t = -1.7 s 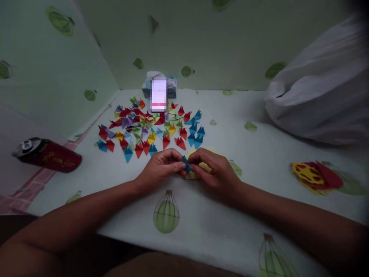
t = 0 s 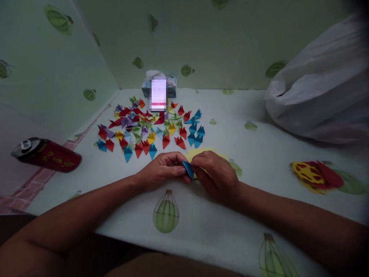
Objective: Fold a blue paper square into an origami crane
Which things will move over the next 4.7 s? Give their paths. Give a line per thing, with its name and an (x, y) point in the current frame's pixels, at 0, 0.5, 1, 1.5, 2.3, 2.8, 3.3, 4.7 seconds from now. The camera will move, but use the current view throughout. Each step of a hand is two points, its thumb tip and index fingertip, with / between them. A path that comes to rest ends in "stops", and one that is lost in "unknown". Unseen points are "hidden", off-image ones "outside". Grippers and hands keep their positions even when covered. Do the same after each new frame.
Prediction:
blue origami paper: (188, 168) (186, 161) (186, 162) (187, 163) (188, 161) (189, 160) (189, 161) (184, 155)
left hand: (188, 170)/(186, 168) (185, 164)/(184, 162) (182, 162)/(183, 163) (183, 162)/(184, 166) (182, 162)/(185, 165) (182, 164)/(185, 167) (182, 164)/(185, 167) (181, 155)/(175, 154)
right hand: (196, 168)/(189, 169) (188, 166)/(189, 166) (188, 167)/(187, 173) (188, 166)/(189, 172) (187, 165)/(191, 171) (189, 164)/(192, 169) (189, 165)/(194, 167) (191, 162)/(193, 169)

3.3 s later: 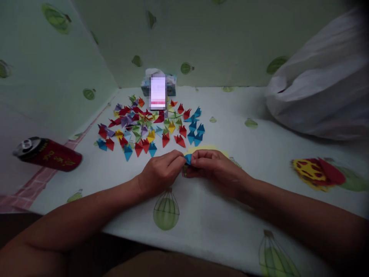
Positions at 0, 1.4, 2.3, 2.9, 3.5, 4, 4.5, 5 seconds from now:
blue origami paper: (189, 159) (184, 153) (187, 165) (187, 172) stops
left hand: (181, 162)/(185, 165) (181, 153)/(175, 153) (185, 162)/(182, 159) (187, 165)/(182, 162) stops
right hand: (188, 162)/(194, 165) (191, 160)/(193, 167) (185, 159)/(190, 163) (184, 166)/(190, 168) (183, 170)/(191, 170) (192, 170)/(195, 171) (188, 164)/(195, 174) (180, 170)/(191, 168)

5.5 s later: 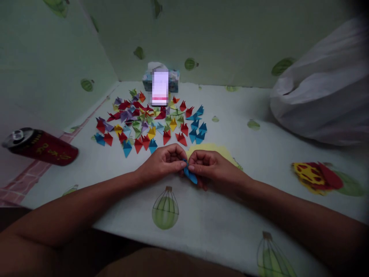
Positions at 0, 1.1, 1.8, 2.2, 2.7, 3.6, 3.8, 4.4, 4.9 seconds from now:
blue origami paper: (190, 173) (189, 175) (189, 174) (188, 162) (188, 161) (186, 166) (186, 165) (186, 166) (186, 168)
left hand: (188, 165)/(185, 161) (190, 165)/(185, 164) (187, 167)/(185, 165) (182, 161)/(183, 155) (190, 167)/(189, 157) (193, 160)/(188, 165) stops
right hand: (184, 169)/(192, 168) (184, 172)/(192, 171) (188, 169)/(193, 170) (190, 166)/(191, 161) (191, 163)/(192, 161) (190, 160)/(192, 162) (191, 159)/(192, 161) (190, 160)/(191, 162) (190, 162)/(194, 167)

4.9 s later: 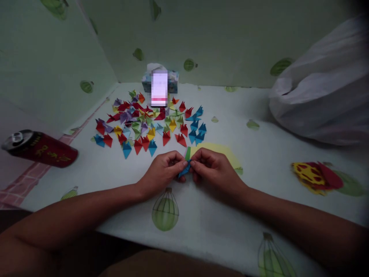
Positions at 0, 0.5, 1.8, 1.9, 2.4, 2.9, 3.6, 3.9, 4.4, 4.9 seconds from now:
blue origami paper: (186, 169) (189, 164) (183, 161) (183, 162) (187, 156) (189, 157) (187, 160) (188, 159) (188, 161) (188, 162)
left hand: (193, 162)/(187, 167) (193, 166)/(189, 166) (185, 164)/(184, 150) (187, 165)/(184, 149) (189, 165)/(184, 147) (188, 164)/(185, 159) (189, 163)/(182, 158) (187, 163)/(184, 155) (187, 157)/(184, 157) (190, 162)/(185, 165)
right hand: (190, 163)/(194, 168) (192, 161)/(195, 168) (189, 163)/(189, 158) (187, 164)/(188, 160) (188, 162)/(196, 167) (186, 165)/(195, 168) (187, 163)/(195, 163) (190, 163)/(196, 158) (193, 165)/(194, 164) (186, 164)/(193, 169)

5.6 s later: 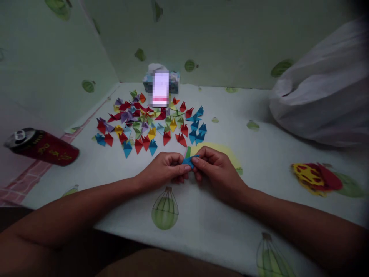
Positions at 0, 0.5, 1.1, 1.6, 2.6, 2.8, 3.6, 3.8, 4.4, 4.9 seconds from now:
blue origami paper: (189, 162) (191, 162) (189, 154) (183, 159) (189, 156) (187, 151) (188, 155) (188, 155) (191, 159) (194, 159)
left hand: (194, 168)/(185, 175) (192, 164)/(184, 171) (184, 151)/(178, 158) (185, 160)/(182, 162) (179, 157)/(183, 159) (182, 150)/(179, 146) (188, 159)/(182, 154) (187, 157)/(183, 157) (188, 161)/(181, 159) (191, 165)/(186, 165)
right hand: (190, 158)/(197, 165) (190, 155)/(197, 165) (192, 151)/(201, 162) (193, 161)/(195, 167) (201, 160)/(193, 159) (195, 157)/(195, 164) (190, 158)/(193, 159) (189, 160)/(192, 159) (188, 162)/(193, 167) (192, 165)/(194, 167)

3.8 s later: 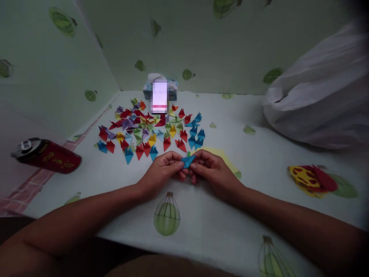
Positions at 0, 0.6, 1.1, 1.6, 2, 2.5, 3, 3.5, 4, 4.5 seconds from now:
blue origami paper: (188, 161) (190, 164) (194, 164) (194, 163) (189, 162) (188, 165) (190, 174) (190, 174) (189, 167) (188, 164)
left hand: (187, 163)/(183, 162) (188, 166)/(181, 165) (191, 171)/(186, 171) (187, 167)/(185, 169) (187, 162)/(182, 163) (190, 166)/(185, 168) (193, 170)/(187, 177) (195, 173)/(187, 180) (192, 170)/(184, 177) (188, 168)/(183, 167)
right hand: (188, 165)/(192, 165) (188, 167)/(193, 172) (192, 170)/(194, 173) (190, 168)/(194, 173) (189, 167)/(193, 168) (189, 165)/(197, 171) (188, 164)/(194, 172) (189, 164)/(195, 173) (195, 152)/(195, 167) (191, 166)/(195, 166)

